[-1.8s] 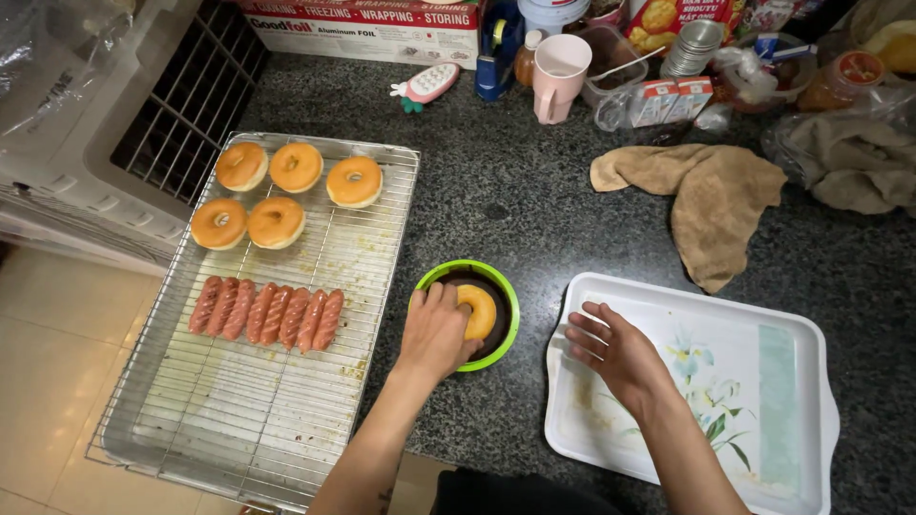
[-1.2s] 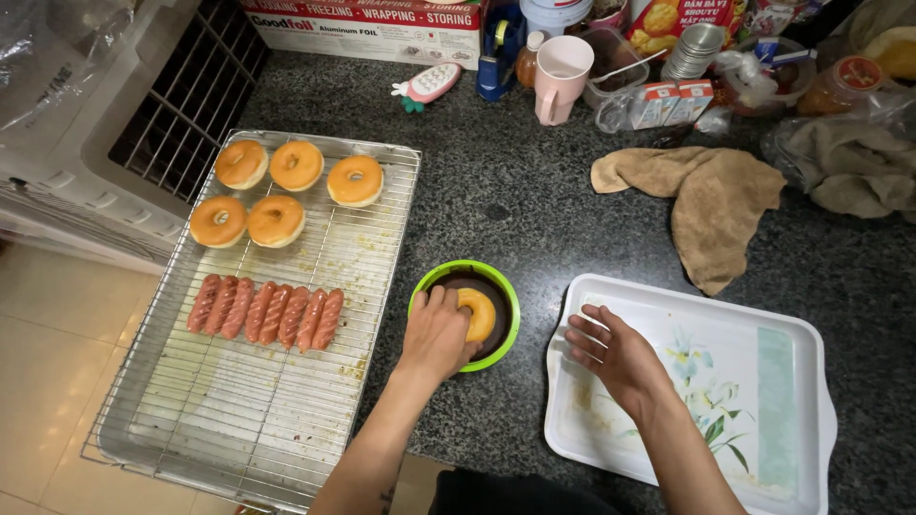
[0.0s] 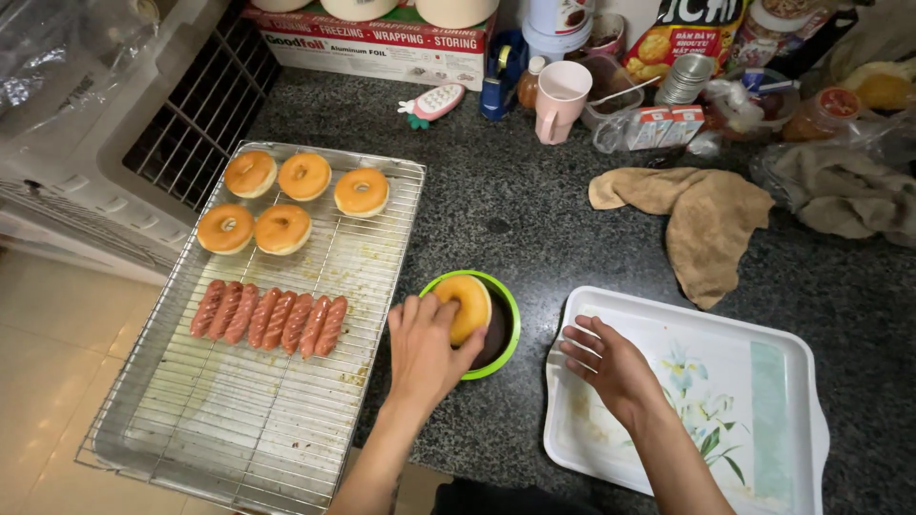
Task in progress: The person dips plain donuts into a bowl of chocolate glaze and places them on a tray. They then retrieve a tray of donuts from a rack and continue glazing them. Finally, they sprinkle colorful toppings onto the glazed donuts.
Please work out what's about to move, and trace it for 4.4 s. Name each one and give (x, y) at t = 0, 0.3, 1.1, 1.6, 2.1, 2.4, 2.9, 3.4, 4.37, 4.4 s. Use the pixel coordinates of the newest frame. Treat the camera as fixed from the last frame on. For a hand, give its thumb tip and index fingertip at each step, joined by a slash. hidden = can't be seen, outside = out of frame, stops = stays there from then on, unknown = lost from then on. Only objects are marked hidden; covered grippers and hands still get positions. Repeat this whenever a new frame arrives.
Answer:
ring donut: (461, 309) (459, 308) (507, 331) (601, 343) (603, 325) stops
ring donut: (283, 229) (283, 229) (283, 229) (283, 229) (283, 229) (283, 229) (288, 227) (346, 233) (502, 340) (498, 339)
left hand: (483, 336)/(458, 310) (482, 333)/(455, 311) (471, 330)/(494, 313) (558, 336)/(572, 346) (569, 339)/(569, 334) (403, 273)/(403, 267) (279, 221)/(270, 250) (360, 246)/(329, 227) (518, 378)/(496, 336) (516, 376)/(494, 335)
right hand: (594, 320)/(575, 320) (591, 322)/(572, 322) (559, 338)/(539, 316) (639, 362)/(621, 340) (641, 340)/(634, 330) (640, 314)/(636, 295) (490, 265)/(486, 253) (451, 281)/(453, 257) (530, 330)/(494, 323) (530, 328)/(494, 321)

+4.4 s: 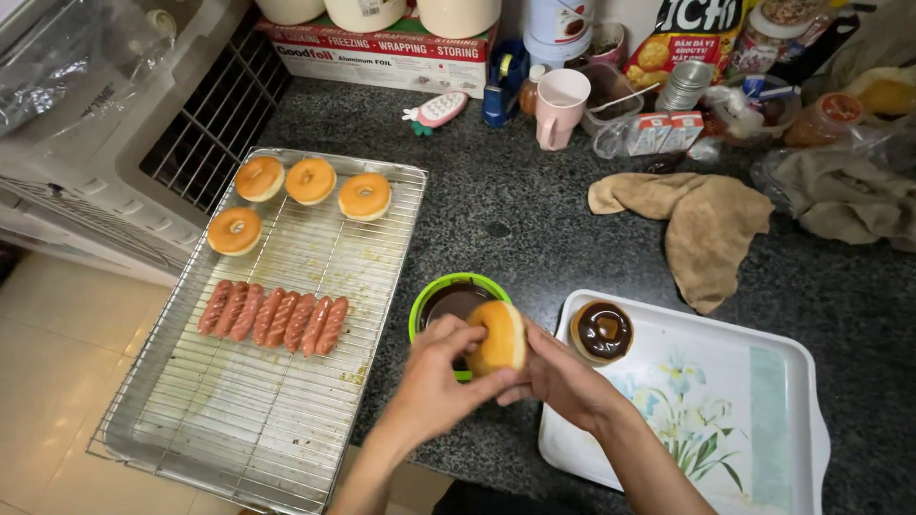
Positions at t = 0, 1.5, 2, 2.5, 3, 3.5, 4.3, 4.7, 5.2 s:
ring donut: (495, 339) (466, 327) (460, 306) (453, 313) (424, 313) (535, 362) (679, 355) (673, 346) (673, 346)
left hand: (511, 375)/(491, 336) (475, 358)/(463, 329) (479, 335)/(456, 310) (476, 336)/(449, 316) (400, 320)/(414, 314) (493, 359)/(506, 339) (643, 374)/(649, 360) (633, 384)/(637, 372) (336, 285)/(347, 275)
right hand: (527, 329)/(492, 322) (578, 322)/(561, 325) (577, 324)/(565, 326) (567, 322)/(555, 325) (553, 327)/(537, 323) (582, 381)/(567, 348) (715, 355)/(687, 340) (728, 353)/(721, 330) (610, 294)/(609, 277)

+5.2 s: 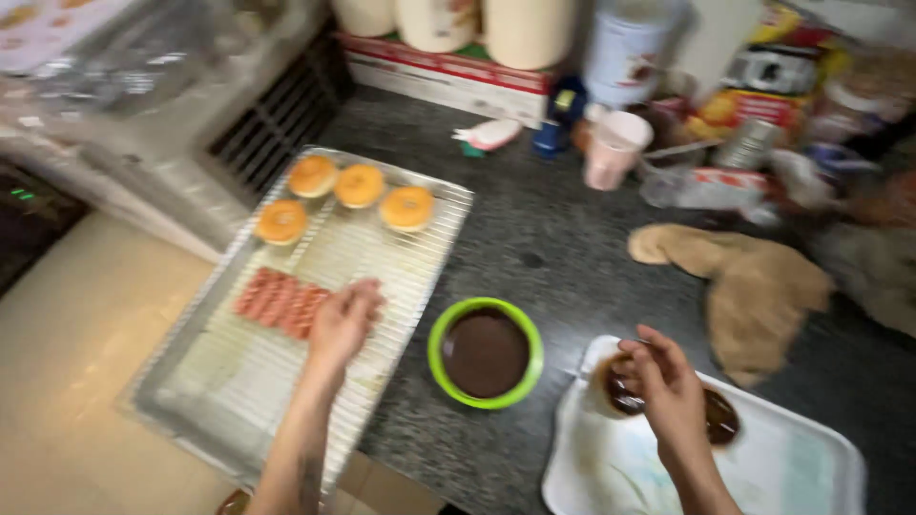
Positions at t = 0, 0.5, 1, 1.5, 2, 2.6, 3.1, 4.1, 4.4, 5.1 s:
ring donut: (282, 222) (287, 224) (287, 215) (495, 347) (511, 377) (481, 347) (483, 353) (487, 341) (479, 351) (475, 345)
left hand: (367, 292)/(378, 284) (272, 219)/(260, 240) (301, 220)/(267, 213) (511, 395)/(491, 328) (523, 418)/(509, 384) (491, 379)/(478, 353) (492, 386)/(479, 358) (490, 370)/(480, 353) (490, 378)/(475, 358) (489, 367)/(473, 347)
right hand: (641, 350)/(641, 331) (541, 313)/(540, 298) (486, 312)/(488, 298) (529, 346)/(491, 338) (538, 375)/(510, 364) (587, 368)/(574, 365) (587, 369)/(572, 368) (587, 370)/(572, 369) (584, 368)/(568, 365) (574, 367)/(558, 365)

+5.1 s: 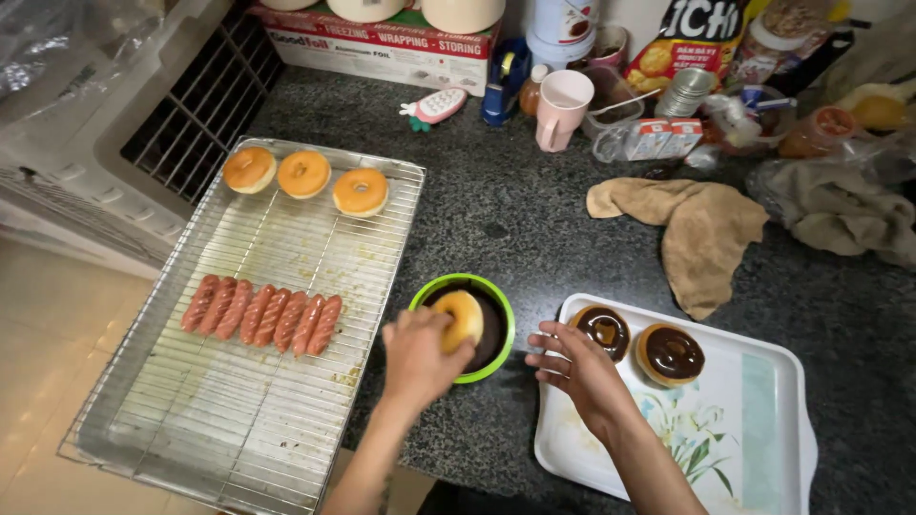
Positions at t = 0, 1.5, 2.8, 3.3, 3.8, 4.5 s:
ring donut: (455, 320) (740, 388) (747, 376) stops
ring donut: (361, 192) (361, 192) (361, 192) (365, 191) (393, 248) (452, 341)
left hand: (473, 340)/(453, 323) (725, 416)/(719, 398) (303, 246)/(309, 237) (367, 189)/(347, 199) (404, 284)/(389, 236) (465, 388)/(454, 346)
right hand: (557, 325)/(540, 326) (791, 385)/(761, 359) (497, 268)/(490, 255) (456, 251)/(453, 243) (417, 269)/(429, 229) (487, 326)/(450, 328)

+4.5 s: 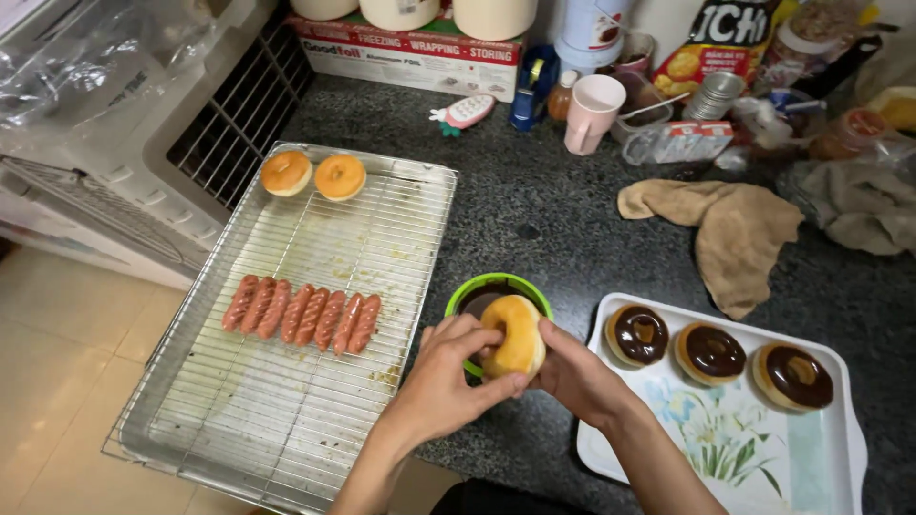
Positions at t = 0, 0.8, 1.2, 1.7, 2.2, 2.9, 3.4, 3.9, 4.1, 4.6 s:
ring donut: (511, 338) (501, 326) (501, 329) (502, 328) (502, 319) (502, 330) (640, 418) (663, 404) (664, 404) (677, 397)
left hand: (524, 385)/(509, 344) (508, 357)/(496, 335) (507, 359)/(493, 338) (510, 355)/(495, 332) (515, 343)/(493, 335) (466, 331)/(483, 326) (582, 408)/(595, 404) (619, 394)/(628, 396) (617, 392)/(623, 387) (584, 398)/(592, 391)
right hand: (540, 324)/(499, 328) (610, 327)/(595, 326) (609, 328)/(594, 327) (609, 329)/(592, 326) (606, 326)/(589, 325) (570, 350)/(552, 328) (700, 448)/(675, 420) (703, 419)/(687, 408) (710, 419)/(689, 407) (722, 391)/(706, 371)

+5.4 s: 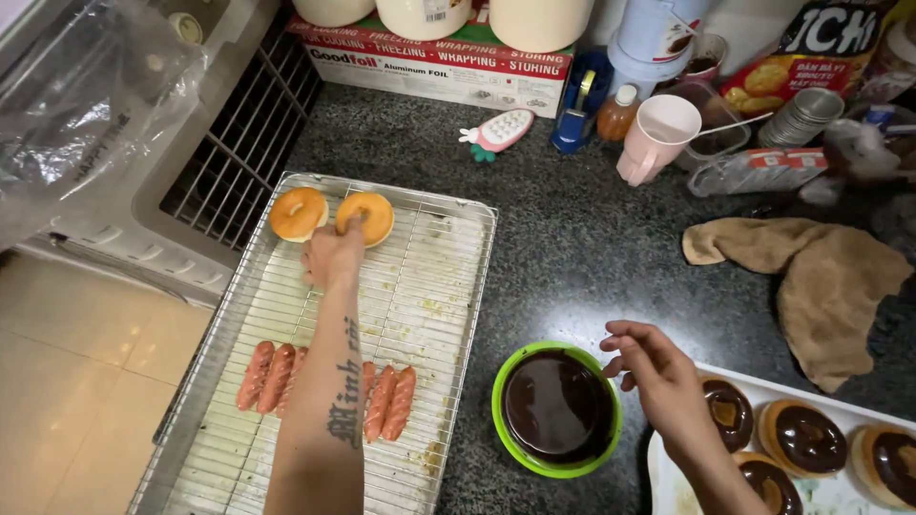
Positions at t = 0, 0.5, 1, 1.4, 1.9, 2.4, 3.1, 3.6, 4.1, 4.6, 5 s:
ring donut: (365, 217) (470, 303) (632, 482) (641, 488) (553, 415) (549, 405) (548, 406) (550, 408) (560, 415) (554, 414) (551, 410)
left hand: (356, 213)/(343, 233) (481, 315)/(447, 282) outside/(632, 477) outside/(637, 488) (564, 450)/(544, 413) (553, 434)/(537, 407) (553, 436)/(535, 406) (556, 434)/(539, 407) (571, 447)/(551, 415) (572, 432)/(544, 413) (571, 431)/(543, 403)
right hand: (622, 340)/(608, 330) (573, 362)/(566, 314) (654, 427)/(585, 408) (650, 418)/(590, 407) (690, 385)/(648, 377) (683, 407)/(649, 401) (682, 412)/(648, 407) (682, 414)/(649, 407) (679, 413)/(646, 405) (678, 416)/(649, 411) (662, 417)/(635, 412)

